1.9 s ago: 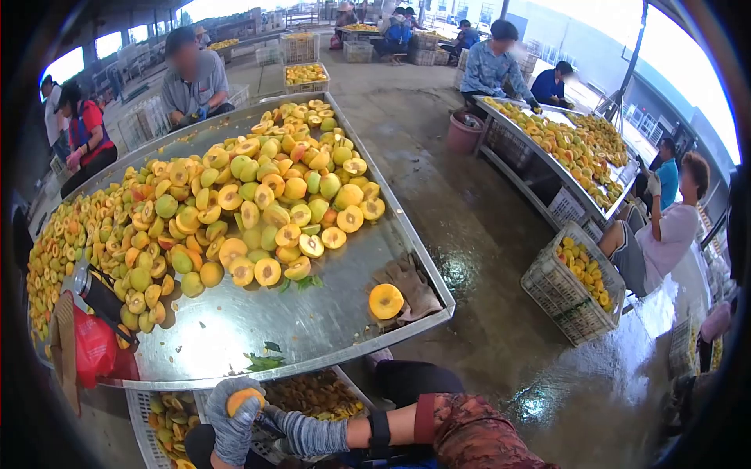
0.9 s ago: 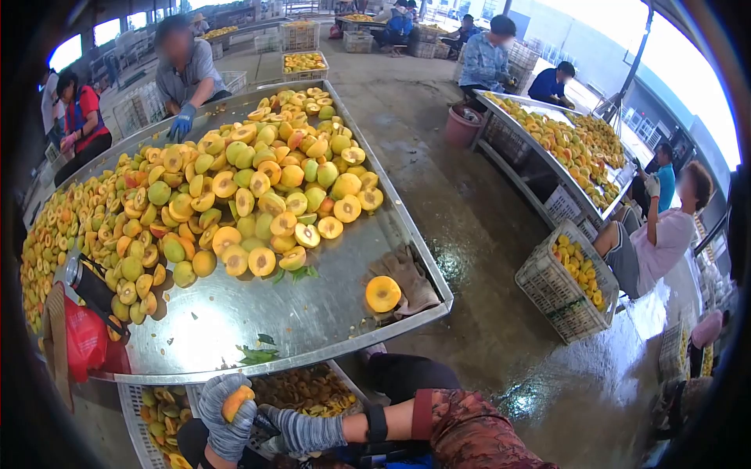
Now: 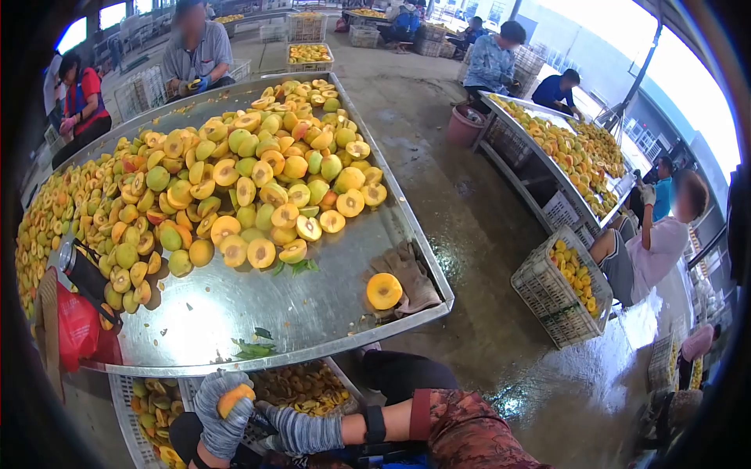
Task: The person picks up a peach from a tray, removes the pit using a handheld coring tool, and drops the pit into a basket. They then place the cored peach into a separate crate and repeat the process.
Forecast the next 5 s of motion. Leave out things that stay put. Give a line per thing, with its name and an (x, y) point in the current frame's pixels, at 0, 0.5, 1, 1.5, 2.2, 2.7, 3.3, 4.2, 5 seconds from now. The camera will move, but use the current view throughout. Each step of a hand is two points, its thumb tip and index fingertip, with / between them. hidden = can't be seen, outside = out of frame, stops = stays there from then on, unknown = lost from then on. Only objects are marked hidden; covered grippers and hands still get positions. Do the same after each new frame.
yellow peach half: (235, 399) (233, 393) (234, 386) (231, 392) (229, 390) (224, 380) (223, 383) (219, 381) (193, 367)
black-handled coring tool: (261, 417) (259, 417) (254, 412) (256, 415) (254, 415) (255, 407) (254, 411) (249, 410) (219, 394)
left hand: (247, 397)/(238, 384) (248, 395)/(240, 382) (248, 389)/(240, 375) (244, 392)/(231, 374) (242, 390)/(228, 374) (228, 378)/(234, 369) (236, 379)/(233, 369) (227, 373)/(227, 366) (190, 366)/(194, 348)
right hand: (266, 444)/(244, 407) (276, 439)/(249, 415) (265, 439)/(240, 399) (263, 441)/(243, 404) (260, 440)/(240, 403) (246, 415)/(240, 410) (249, 435)/(243, 404) (244, 434)/(239, 398) (213, 417)/(213, 406)

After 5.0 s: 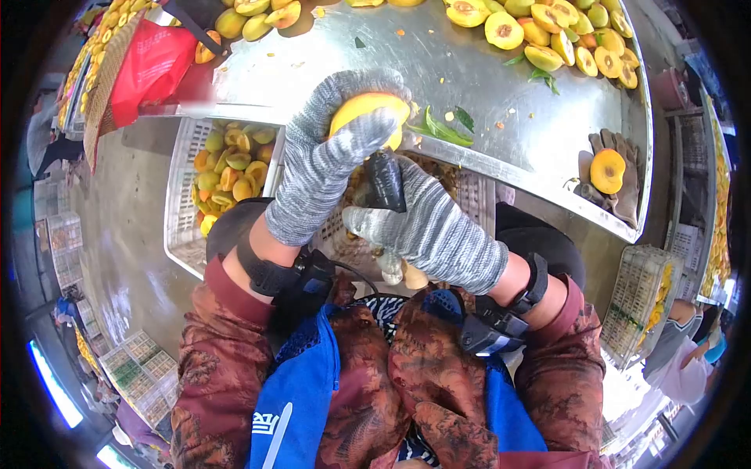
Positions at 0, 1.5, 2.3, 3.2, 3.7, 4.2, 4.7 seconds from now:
yellow peach half: (368, 117) (373, 140) (386, 118) (401, 116) (412, 134) (399, 115) (396, 128)
black-handled coring tool: (386, 182) (383, 200) (394, 174) (421, 169) (422, 181) (431, 150) (424, 174)
left hand: (378, 111)/(384, 88) (399, 149)/(405, 131) (398, 98)/(411, 93) (371, 81)/(424, 87) (414, 107)/(421, 93) (376, 73)/(390, 68) (389, 95)/(401, 91)
right hand: (351, 220)/(359, 197) (356, 241)/(364, 203) (366, 205)/(379, 154) (419, 220)/(387, 219) (413, 235)/(390, 212) (401, 179)/(428, 131) (420, 197)/(428, 151)

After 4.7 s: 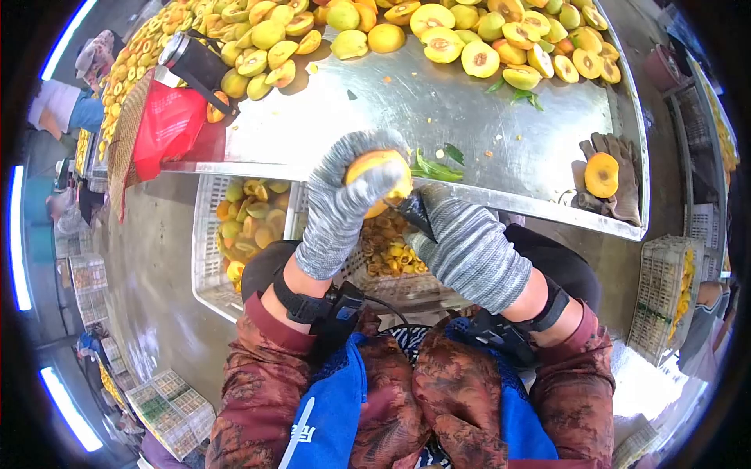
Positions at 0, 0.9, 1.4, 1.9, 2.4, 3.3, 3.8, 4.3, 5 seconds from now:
yellow peach half: (378, 179) (217, 223) hidden hidden hidden hidden hidden hidden hidden
black-handled coring tool: (414, 212) (425, 241) (411, 261) (422, 259) (427, 288) (460, 216) (452, 188) (438, 215) (425, 232)
yellow peach half: (432, 20) (432, 20) (432, 20) (432, 20) (432, 20) (398, 78) (417, 164) (425, 196) (426, 218)
left hand: (365, 155)/(381, 144) (226, 204)/(222, 192) (346, 276)/(331, 225) (396, 263)/(412, 235) (429, 70)/(431, 8) (395, 76)/(402, 61) (373, 121)/(413, 113) (426, 189)/(429, 141) (415, 195)/(425, 170)
right hand: (414, 233)/(416, 192) (434, 260)/(439, 235) (416, 277)/(417, 253) (419, 273)/(422, 255) (436, 297)/(436, 287) (447, 241)/(447, 200) (439, 216)/(456, 168) (432, 242)/(437, 199) (427, 247)/(430, 220)

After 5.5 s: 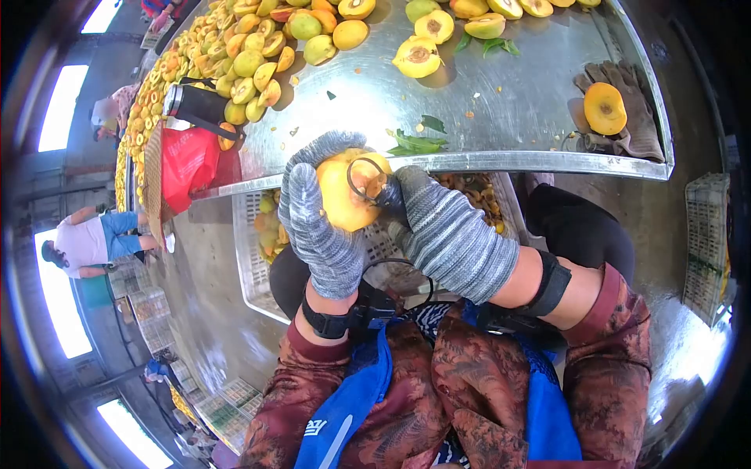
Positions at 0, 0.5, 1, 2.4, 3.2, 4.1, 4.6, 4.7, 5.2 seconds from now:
black-handled coring tool: (390, 198) (387, 212) (405, 195) (358, 182) (378, 178) (386, 206) stops
yellow peach half: (352, 189) (353, 203) (338, 201) (358, 158) (322, 162) (341, 177) (353, 172) (347, 168) (338, 157)
left hand: (332, 181)/(332, 155) (326, 196)/(336, 165) (287, 191)/(326, 160) (334, 130)/(358, 126) (340, 155)/(303, 118) (316, 159)/(337, 142) (332, 149)/(337, 132) (324, 141)/(335, 122) (340, 148)/(342, 126)
right hand: (391, 220)/(391, 180) (394, 242)/(386, 197) (388, 222)/(393, 160) (367, 174)/(359, 153) (376, 201)/(375, 156) (384, 220)/(383, 188) (383, 225)/(382, 180) (388, 228)/(389, 185) (364, 238)/(374, 190)

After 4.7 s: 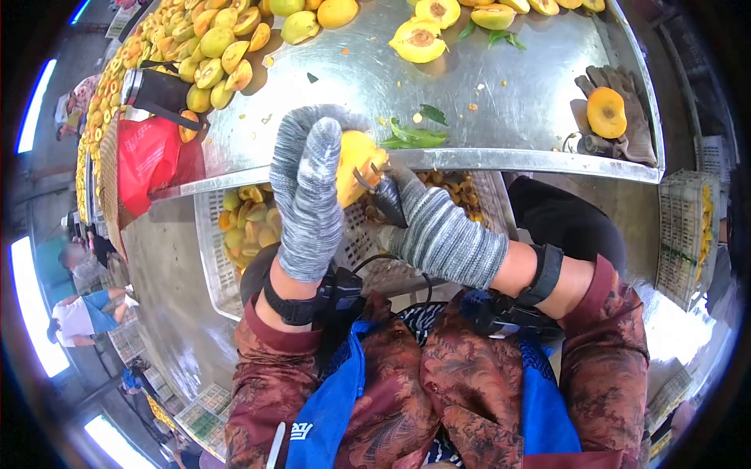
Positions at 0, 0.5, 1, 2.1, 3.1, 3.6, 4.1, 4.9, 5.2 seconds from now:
black-handled coring tool: (387, 199) (390, 204) (399, 211) (397, 209) (377, 180) (371, 191) (345, 196) (327, 168) (325, 170)
yellow peach half: (358, 166) (354, 153) (354, 156) (364, 164) (310, 132) (302, 122) (291, 121) (249, 157) (254, 155)
left hand: (328, 130)/(338, 107) (354, 141)/(351, 113) (378, 154)/(358, 124) (353, 148)/(359, 123) (314, 120)/(309, 87) (319, 123)/(305, 87) (310, 124)/(286, 84) (201, 147)/(245, 103) (196, 149)/(245, 106)
right hand: (389, 233)/(389, 182) (367, 247)/(372, 189) (377, 260)/(379, 194) (379, 253)/(379, 195) (346, 231)/(352, 183) (356, 229)/(351, 177) (331, 235)/(332, 169) (313, 207)/(324, 150) (311, 204)/(313, 143)

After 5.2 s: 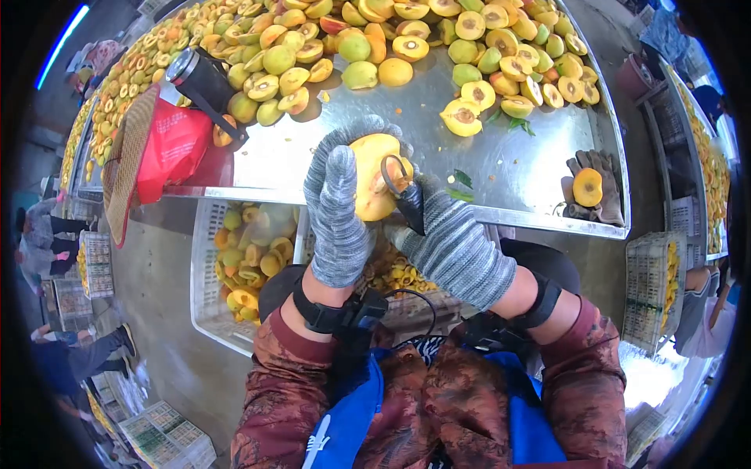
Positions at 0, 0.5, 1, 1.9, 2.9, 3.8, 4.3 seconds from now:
black-handled coring tool: (408, 204) (404, 206) (405, 202) (408, 232) (420, 236) (418, 215) (488, 181)
left hand: (332, 152)/(370, 134) (343, 160)/(369, 139) (335, 152)/(363, 133) (360, 177)/(372, 143) (399, 180)/(387, 146) (385, 148)/(388, 130) (333, 135)/(359, 121)
right hand: (390, 229)/(401, 181) (397, 231)/(400, 187) (390, 228)/(400, 184) (392, 267)/(386, 208) (400, 276)/(404, 207) (393, 246)/(396, 210) (458, 203)/(468, 183)

